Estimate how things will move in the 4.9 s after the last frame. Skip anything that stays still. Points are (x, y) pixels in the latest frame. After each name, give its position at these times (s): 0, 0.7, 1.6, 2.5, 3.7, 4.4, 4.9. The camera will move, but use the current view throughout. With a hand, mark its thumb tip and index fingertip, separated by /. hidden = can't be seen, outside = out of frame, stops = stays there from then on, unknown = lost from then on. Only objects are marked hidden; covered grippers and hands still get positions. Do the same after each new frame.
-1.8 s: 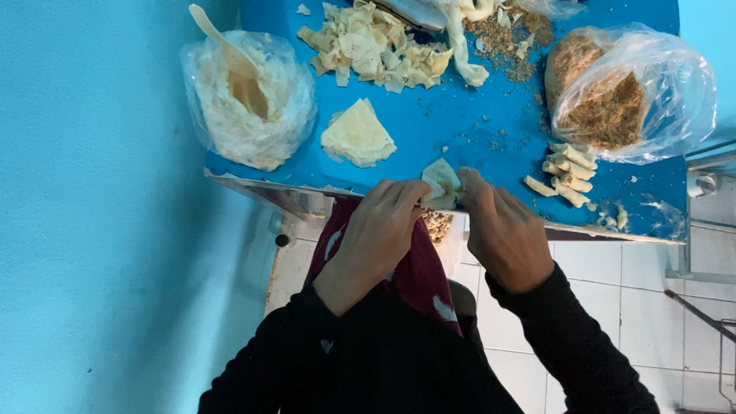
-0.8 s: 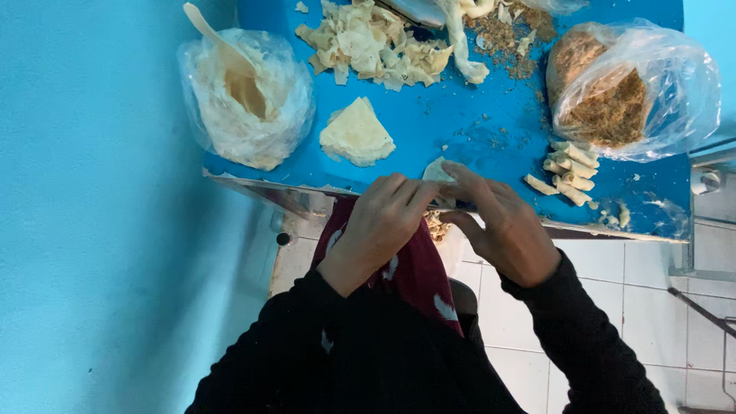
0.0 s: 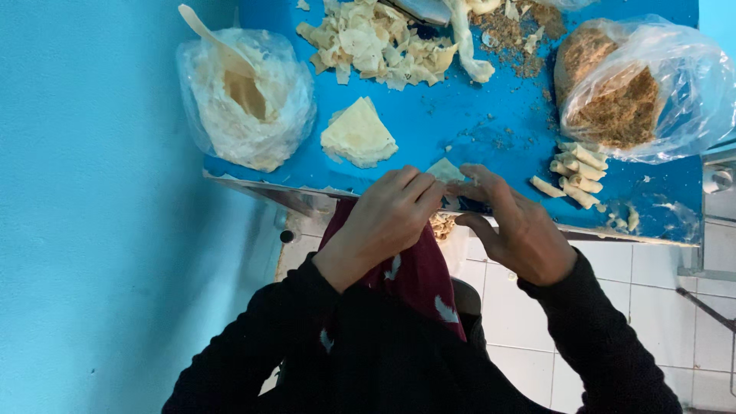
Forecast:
left hand: (431, 205)/(432, 196) (438, 184)/(433, 184) (440, 180)/(437, 184) (436, 184)/(436, 187) (430, 199)/(434, 188) (420, 213)/(422, 199) (443, 221)/(427, 180)
right hand: (461, 224)/(468, 169) (457, 200)/(461, 163) (462, 190)/(468, 151) (459, 183)/(475, 138) (464, 197)/(466, 176) (465, 199)/(465, 175) (466, 208)/(452, 171)

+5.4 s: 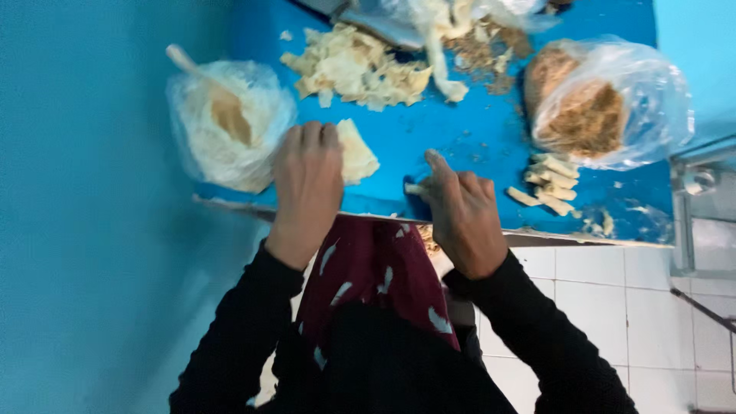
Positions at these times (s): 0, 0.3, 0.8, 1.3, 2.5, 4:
thin pastry wrapper / small spring roll: (421, 189) (529, 187) (523, 192) stops
thin pastry wrapper / small spring roll: hidden hidden (344, 140) (455, 194) (440, 193) (440, 193)
left hand: (337, 150)/(326, 133) (334, 151)/(323, 144) (327, 119)/(326, 115) (441, 179)/(439, 182) (407, 226)/(414, 202) (426, 219)/(434, 200)
right hand: (432, 196)/(435, 154) (535, 191)/(564, 151) (544, 189)/(566, 144) (467, 212)/(499, 154) (632, 264)/(590, 222) (454, 181)/(443, 166)

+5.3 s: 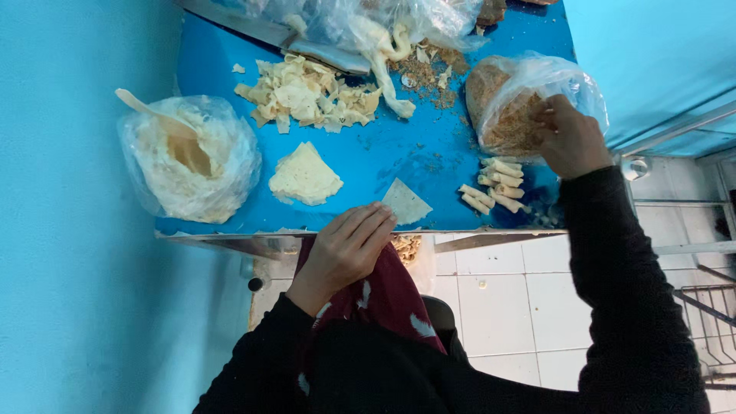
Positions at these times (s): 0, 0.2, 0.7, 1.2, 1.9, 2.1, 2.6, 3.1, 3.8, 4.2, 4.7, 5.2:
left hand: (382, 232)/(391, 216) (383, 234)/(391, 218) (384, 233)/(393, 219) (383, 233)/(392, 218) (387, 215)/(377, 211) (386, 211)/(378, 209) (388, 209)/(380, 210) (391, 222)/(399, 207) (397, 211)/(397, 205) (396, 210)/(397, 205) (397, 199)/(397, 197) (397, 208)/(397, 201)
right hand: (540, 130)/(540, 113) (531, 132)/(537, 108) (522, 138)/(531, 108) (502, 136)/(515, 107) (421, 191)/(425, 159) (401, 202)/(397, 181) (442, 204)/(432, 177) (443, 205)/(437, 169) (422, 223)/(420, 187) (414, 196)/(409, 159) (413, 199)/(414, 164) (421, 205)/(421, 172)

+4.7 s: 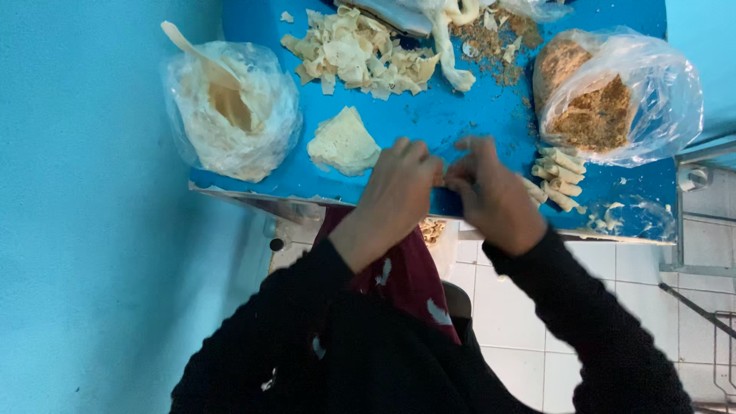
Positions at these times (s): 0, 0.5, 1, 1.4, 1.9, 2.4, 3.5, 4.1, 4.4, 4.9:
thin pastry wrapper / small spring roll: (443, 178) (443, 172) (444, 192) (440, 176) (529, 182) hidden hidden hidden hidden hidden
thin pastry wrapper with small holes: hidden hidden hidden hidden hidden hidden (434, 182) (444, 190) (454, 190) (442, 191)
stack of triangular pastry wrappers: (343, 144) (343, 144) (343, 144) (343, 144) (355, 147) (422, 168) (356, 155) stops
left hand: (432, 180)/(432, 178) (430, 189)/(432, 182) (424, 219)/(428, 196) (447, 194)/(427, 144) (349, 148)/(335, 129) (408, 160)/(418, 147) (425, 182)/(418, 157) (433, 191)/(435, 168) (440, 187)/(439, 174) (432, 177)/(432, 168)
right hand: (450, 182)/(457, 145) (457, 190)/(463, 154) (464, 208)/(468, 180) (479, 204)/(456, 155) (529, 188)/(561, 143) (460, 193)/(493, 136) (452, 186)/(465, 134) (448, 191)/(478, 132) (463, 192)/(493, 126) (454, 183)/(482, 127)

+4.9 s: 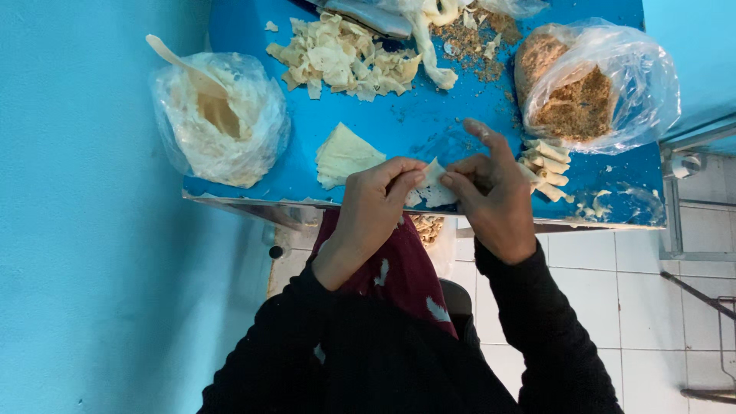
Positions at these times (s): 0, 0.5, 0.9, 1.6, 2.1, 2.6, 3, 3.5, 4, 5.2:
thin pastry wrapper with small holes: (431, 186) (439, 187) (410, 165) (434, 177) (438, 182) stops
plastic bag of pale paste with a spoon: (221, 118) (221, 118) (221, 118) (221, 118) (221, 118) (240, 116) (241, 120) stops
left hand: (424, 175)/(424, 167) (431, 175)/(425, 174) (408, 186)/(401, 151) (421, 219)/(428, 201) (389, 205)/(391, 198) (247, 136)/(203, 125) (241, 160)/(212, 144) (283, 163)/(230, 143) (280, 162)/(225, 142) (291, 158)/(228, 136)
right hand: (446, 180)/(469, 124) (455, 183)/(478, 128) (437, 151)/(412, 119) (458, 204)/(458, 154) (456, 179)/(426, 147) (345, 169)/(290, 155) (335, 141)/(282, 124) (318, 151)/(286, 148) (325, 126)/(286, 125) (317, 149)/(282, 142)

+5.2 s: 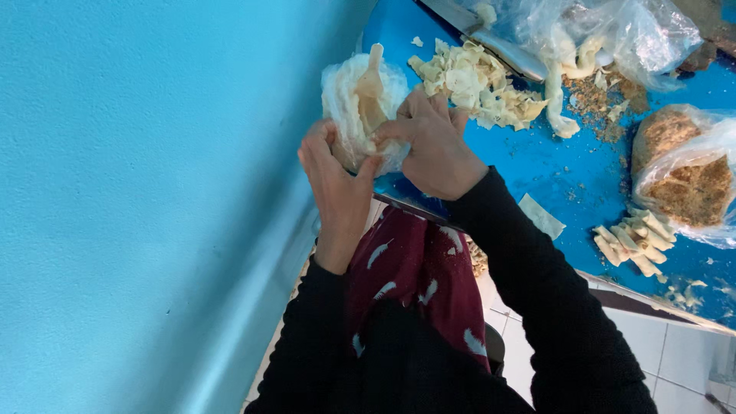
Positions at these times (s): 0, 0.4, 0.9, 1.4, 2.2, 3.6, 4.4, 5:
left hand: (379, 159)/(335, 124) (362, 152)/(345, 132) (358, 158)/(337, 130) (477, 263)/(488, 241) (458, 250)/(473, 233) (482, 253)/(504, 240) (493, 257)/(515, 240) (461, 231)/(475, 220)
right hand: (406, 158)/(377, 142) (406, 157)/(372, 139) (460, 166)/(409, 152) (666, 361)/(661, 303) (713, 384)/(683, 339) (547, 246)/(504, 206) (448, 90)/(455, 52) (565, 128)/(575, 92)

